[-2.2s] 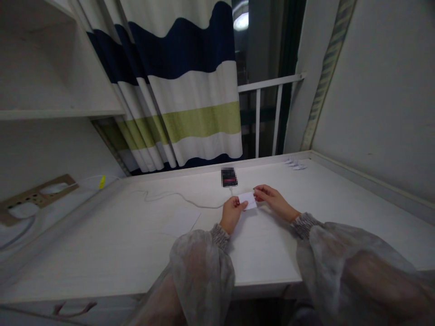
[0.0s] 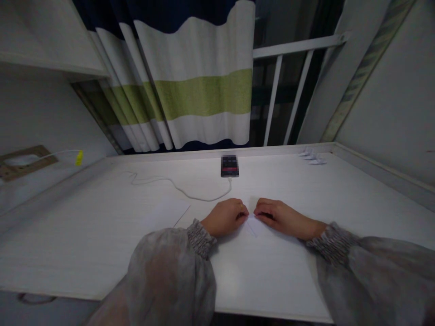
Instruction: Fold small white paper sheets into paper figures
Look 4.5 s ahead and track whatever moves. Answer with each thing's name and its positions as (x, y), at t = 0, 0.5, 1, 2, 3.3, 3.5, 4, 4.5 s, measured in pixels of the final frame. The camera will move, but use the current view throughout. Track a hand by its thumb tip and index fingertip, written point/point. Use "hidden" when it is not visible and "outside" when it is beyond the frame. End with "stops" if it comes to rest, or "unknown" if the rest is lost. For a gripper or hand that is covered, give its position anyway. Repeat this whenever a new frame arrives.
left hand: (245, 217)/(248, 219) (243, 224)/(246, 226) (248, 229)/(252, 223) (249, 226)/(244, 231) (251, 227)/(245, 227) (250, 227)/(245, 226) (250, 227)/(250, 224) (255, 218)/(248, 217)
right hand: (256, 216)/(252, 220) (261, 221)/(255, 226) (261, 221)/(258, 229) (262, 225)/(251, 226) (263, 225)/(255, 227) (267, 226)/(258, 229) (253, 220)/(252, 223) (250, 205)/(249, 203)

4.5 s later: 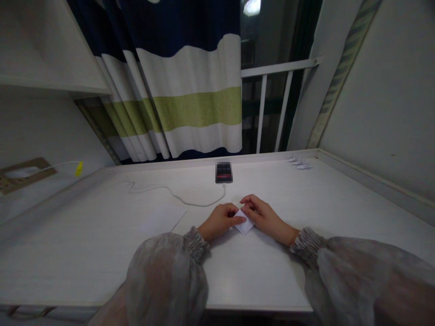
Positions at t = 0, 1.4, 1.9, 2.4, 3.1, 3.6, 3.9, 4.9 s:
folded white paper: (244, 222) (238, 210) (239, 216) (241, 219) (242, 215) (241, 221) (241, 225) (241, 227)
left hand: (246, 220)/(240, 219) (234, 200)/(228, 197) (238, 208)/(239, 205) (241, 210)/(241, 208) (233, 218)/(242, 205) (235, 221)/(245, 210) (242, 214)/(248, 214) (246, 244)/(252, 222)
right hand: (241, 208)/(241, 206) (242, 215)/(238, 199) (244, 219)/(243, 210) (244, 217)/(244, 212) (254, 216)/(243, 214) (253, 224)/(245, 223) (251, 227)/(247, 228) (252, 230)/(250, 236)

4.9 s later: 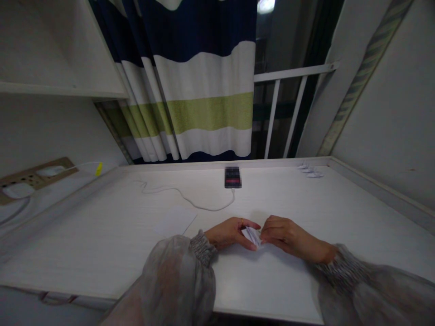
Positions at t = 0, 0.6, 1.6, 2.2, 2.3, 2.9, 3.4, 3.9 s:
folded white paper: (252, 236) (254, 231) (252, 229) (256, 226) (257, 226) (260, 229) stops
left hand: (257, 254)/(263, 231) (261, 239)/(263, 228) (261, 244)/(259, 223) (263, 242)/(259, 221) (263, 234)/(260, 220) (258, 218)/(262, 219) (259, 224)/(263, 221) (261, 226)/(261, 223)
right hand: (263, 240)/(261, 245) (262, 231)/(261, 235) (257, 227)/(253, 228) (256, 223)/(258, 228) (256, 222)/(259, 228) (259, 219)/(256, 222) (259, 222)/(258, 224) (259, 221)/(260, 225)

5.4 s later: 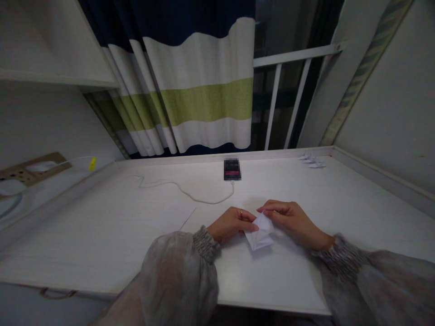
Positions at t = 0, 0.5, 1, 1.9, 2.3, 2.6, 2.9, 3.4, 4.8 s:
left hand: (261, 231)/(263, 227) (259, 229)/(261, 226) (261, 221)/(261, 224) (261, 220)/(259, 222) (262, 220)/(259, 223) (261, 221)/(259, 224) (260, 220)/(258, 223) (261, 222)/(260, 225) (263, 227)/(263, 224)
right hand: (263, 212)/(257, 216) (261, 207)/(258, 208) (259, 210)/(256, 217) (259, 210)/(254, 216) (260, 208)/(255, 216) (262, 206)/(255, 212) (262, 203)/(258, 210) (255, 216)/(257, 220) (258, 208)/(261, 219)

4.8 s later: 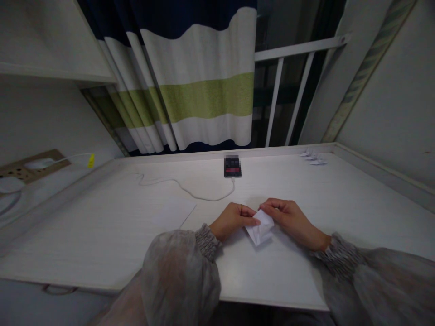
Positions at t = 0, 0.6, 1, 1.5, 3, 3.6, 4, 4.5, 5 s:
folded white paper: (260, 227) (254, 213) (252, 213) (253, 216) (258, 222) (259, 226) (260, 231) (258, 225) (259, 223)
left hand: (264, 225)/(264, 221) (256, 208)/(251, 206) (259, 210)/(252, 206) (260, 211)/(254, 207) (265, 217)/(264, 215) (265, 221)/(266, 220) (266, 226)/(266, 224) (264, 221)/(263, 222) (264, 216)/(261, 218)
right hand: (260, 206)/(262, 216) (262, 202)/(258, 208) (259, 208)/(255, 207) (257, 213)/(261, 210) (260, 205)/(259, 211) (262, 202)/(258, 208) (267, 197)/(264, 202) (259, 205)/(262, 214) (258, 207)/(260, 212)

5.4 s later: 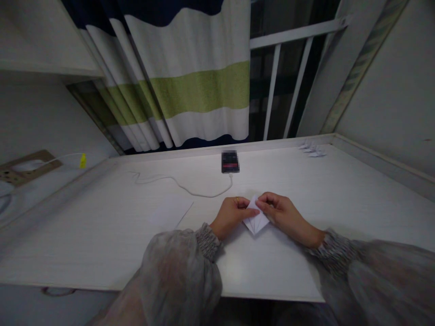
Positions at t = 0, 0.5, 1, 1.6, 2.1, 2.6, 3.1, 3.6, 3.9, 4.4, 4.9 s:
folded white paper: (256, 217) (251, 204) (249, 203) (247, 203) (249, 202) (255, 205) (255, 206) (253, 204) (256, 203) (256, 214) (248, 202)
left hand: (264, 212)/(257, 210) (256, 200)/(243, 191) (251, 197)/(239, 191) (245, 195)/(236, 186) (244, 194)/(234, 186) (250, 196)/(241, 188) (241, 189)/(241, 194) (236, 186)/(239, 196) (228, 183)/(233, 192) (256, 207)/(253, 210) (246, 196)/(243, 198)
right hand: (255, 202)/(257, 208) (250, 212)/(254, 217) (249, 216)/(252, 215) (254, 214)/(255, 207) (258, 196)/(259, 205) (252, 208)/(253, 207) (253, 210)/(254, 209) (255, 206)/(255, 209) (257, 202)/(260, 208) (253, 206)/(259, 216) (265, 194)/(261, 192)

